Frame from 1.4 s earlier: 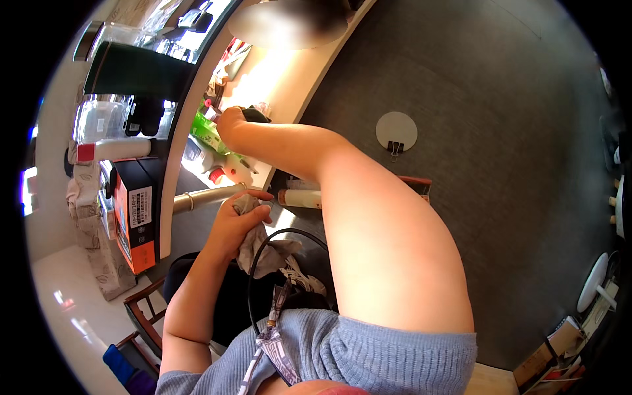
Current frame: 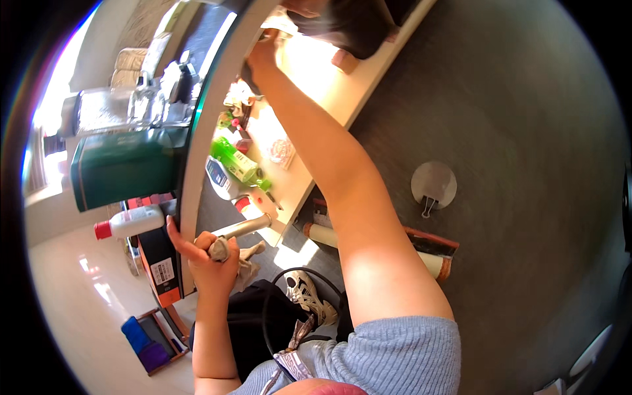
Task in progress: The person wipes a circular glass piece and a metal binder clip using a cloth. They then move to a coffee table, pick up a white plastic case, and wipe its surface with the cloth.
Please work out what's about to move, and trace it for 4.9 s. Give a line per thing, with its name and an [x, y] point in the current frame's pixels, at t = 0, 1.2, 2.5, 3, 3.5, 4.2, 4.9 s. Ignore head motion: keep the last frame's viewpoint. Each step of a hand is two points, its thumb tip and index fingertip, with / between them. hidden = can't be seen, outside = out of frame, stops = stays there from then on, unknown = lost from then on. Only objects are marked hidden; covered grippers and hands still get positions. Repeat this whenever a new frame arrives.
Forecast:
circular frosted glass piece: [433, 185] [433, 185] [433, 185] [433, 185] [433, 185] [429, 186] [381, 182]
black metal binder clip: [430, 203] [430, 203] [430, 203] [430, 203] [430, 203] [428, 203] [386, 210]
beige cloth: [233, 259] [233, 253] [228, 256] [233, 249] [242, 247] [262, 239] [325, 262]
green cloth: [250, 77] hidden hidden hidden hidden [442, 174] [412, 211]
left hand: [228, 241]/[168, 220] [228, 246]/[171, 225] [225, 246]/[165, 231] [229, 244]/[169, 228] [233, 230]/[177, 213] [271, 238]/[230, 200] [325, 222]/[332, 227]
right hand: [240, 39]/[259, 32] [234, 23]/[231, 13] [222, 28]/[225, 12] [230, 21]/[227, 10] [257, 45]/[254, 40] [433, 184]/[444, 167] [404, 212]/[407, 204]

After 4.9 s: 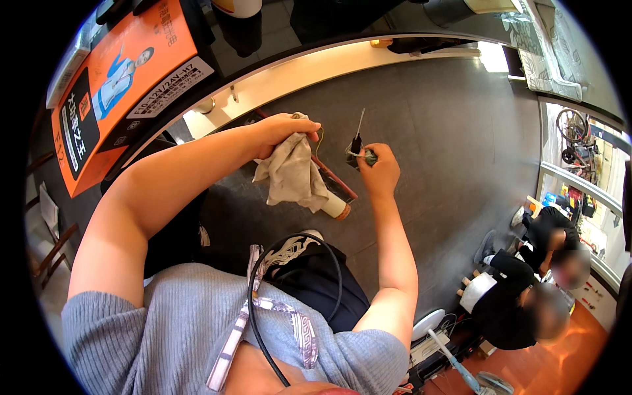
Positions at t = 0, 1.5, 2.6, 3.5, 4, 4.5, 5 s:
circular frosted glass piece: [360, 126] hidden [389, 107] [371, 113] [369, 104] [383, 152] [365, 131]
black metal binder clip: [354, 147] hidden [361, 143] [375, 151] [382, 142] [418, 169] [397, 133]
beige cloth: [291, 170] [301, 193] [310, 182] [312, 166] [317, 167] [313, 172] [309, 162]
green cloth: [367, 157] [374, 119] [405, 146] [443, 157] [391, 164] [428, 172] [431, 184]
left hand: [318, 132]/[314, 140] [346, 171]/[374, 146] [355, 144]/[365, 104] [354, 119]/[349, 119] [349, 111]/[344, 112] [361, 129]/[362, 123] [347, 123]/[345, 119]
right hand: [360, 154]/[365, 151] [363, 138]/[364, 124] [388, 128]/[416, 122] [423, 157]/[448, 147] [409, 171]/[394, 142] [431, 189]/[418, 145] [460, 171]/[444, 166]

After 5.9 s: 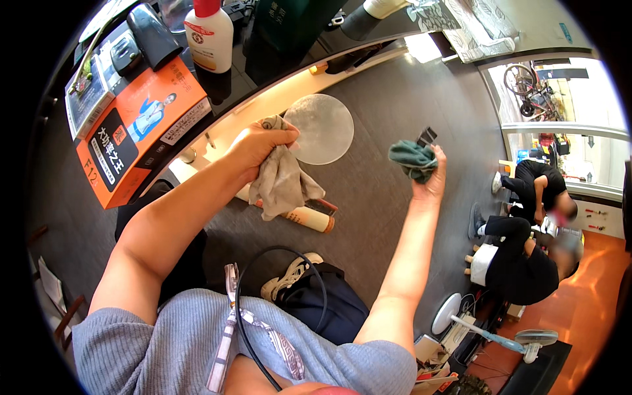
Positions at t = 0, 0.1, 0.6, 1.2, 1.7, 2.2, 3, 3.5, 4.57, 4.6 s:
circular frosted glass piece: [319, 129] [317, 130] [321, 137] [321, 139] [310, 152] [291, 134] [276, 110] hidden hidden hidden
black metal binder clip: [428, 137] [399, 149] [334, 196] stops
beige cloth: [281, 178] [280, 178] [283, 178] [284, 184] [273, 190] [264, 189] [249, 168] [250, 163] [245, 165] [244, 165]
green cloth: [413, 160] [394, 168] [396, 144] [366, 146] [353, 154] [315, 178] [295, 154] [273, 82] [270, 53] [268, 54]
left hand: [295, 133]/[294, 131] [293, 134]/[292, 133] [296, 141]/[303, 129] [296, 143]/[303, 133] [286, 153]/[290, 143] [277, 150]/[276, 151] [252, 121]/[252, 127] [256, 116]/[249, 109] [254, 119]/[255, 115] [253, 119]/[255, 115]
right hand: [436, 148]/[426, 146] [408, 153]/[404, 157] [398, 143]/[402, 138] [382, 134]/[375, 121] [357, 140]/[354, 137] [330, 155]/[299, 147] [291, 140]/[282, 138] [277, 68]/[276, 73] [283, 47]/[279, 49] [283, 47]/[279, 50]

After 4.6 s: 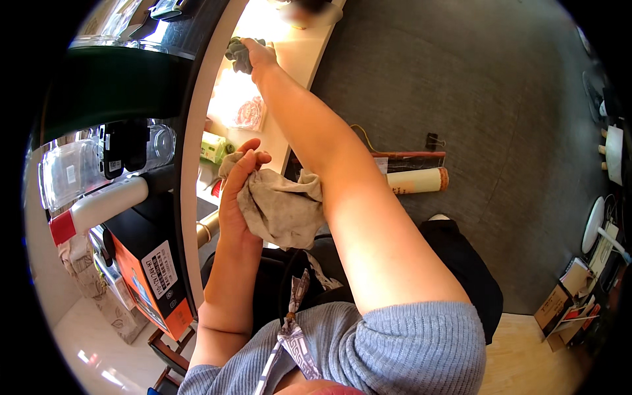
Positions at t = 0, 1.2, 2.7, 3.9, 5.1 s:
beige cloth: [279, 205] [312, 202] [293, 224] stops
green cloth: [241, 54] [270, 157] [273, 163] [267, 170] [271, 166]
left hand: [250, 155]/[255, 143] [279, 149]/[285, 142] [273, 176]/[266, 152] [265, 183]/[262, 158] [265, 174]/[266, 153]
right hand: [245, 37]/[247, 41] [266, 125]/[266, 143] [258, 44]/[239, 38] [246, 42]/[235, 32] [252, 30]/[249, 20]

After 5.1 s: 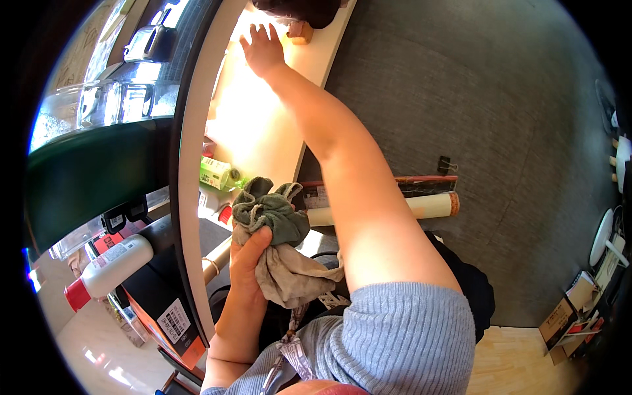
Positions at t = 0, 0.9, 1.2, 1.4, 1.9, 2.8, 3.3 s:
black metal binder clip: [445, 164] [445, 164] [445, 164] [445, 164] [360, 137] [269, 320] [246, 287]
beige cloth: [294, 275] [294, 296] [298, 306] [304, 312] [309, 279] [327, 287] [309, 277]
green cloth: [271, 213] [266, 234] [271, 242] [273, 252] [266, 223] [281, 217] [251, 210]
left hand: [263, 228]/[266, 195] [255, 255]/[268, 218] [262, 257]/[276, 225] [272, 264]/[282, 238] [272, 235]/[264, 200] [312, 259]/[280, 172] [279, 240]/[254, 176]
right hand: [248, 48]/[244, 37] [258, 93]/[255, 70] [400, 103]/[402, 91] [435, 139]/[452, 135] [391, 119]/[400, 124] [315, 255]/[343, 222] [293, 249]/[308, 191]

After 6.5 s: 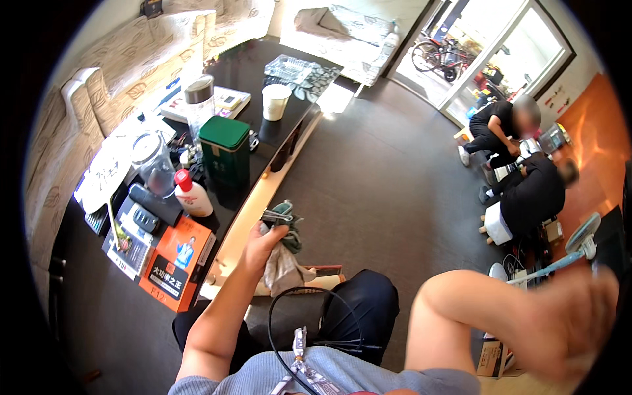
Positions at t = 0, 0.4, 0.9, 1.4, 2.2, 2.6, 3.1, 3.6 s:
black metal binder clip: [272, 218] [274, 219] [271, 214] [260, 213] [257, 215] [258, 214] [277, 221] [277, 227]
beige cloth: [283, 269] [282, 269] [283, 266] [281, 261] [277, 273] [279, 273] [275, 273] [271, 282]
green cloth: [286, 223] [286, 224] [287, 225] [305, 201] [292, 219] [305, 239] [304, 215] [299, 228]
left hand: [288, 226]/[288, 210] [287, 231]/[286, 215] [282, 220]/[278, 210] [274, 220]/[271, 210] [272, 225]/[286, 215] [273, 226]/[282, 220] [285, 230]/[286, 227] [289, 243]/[292, 240]

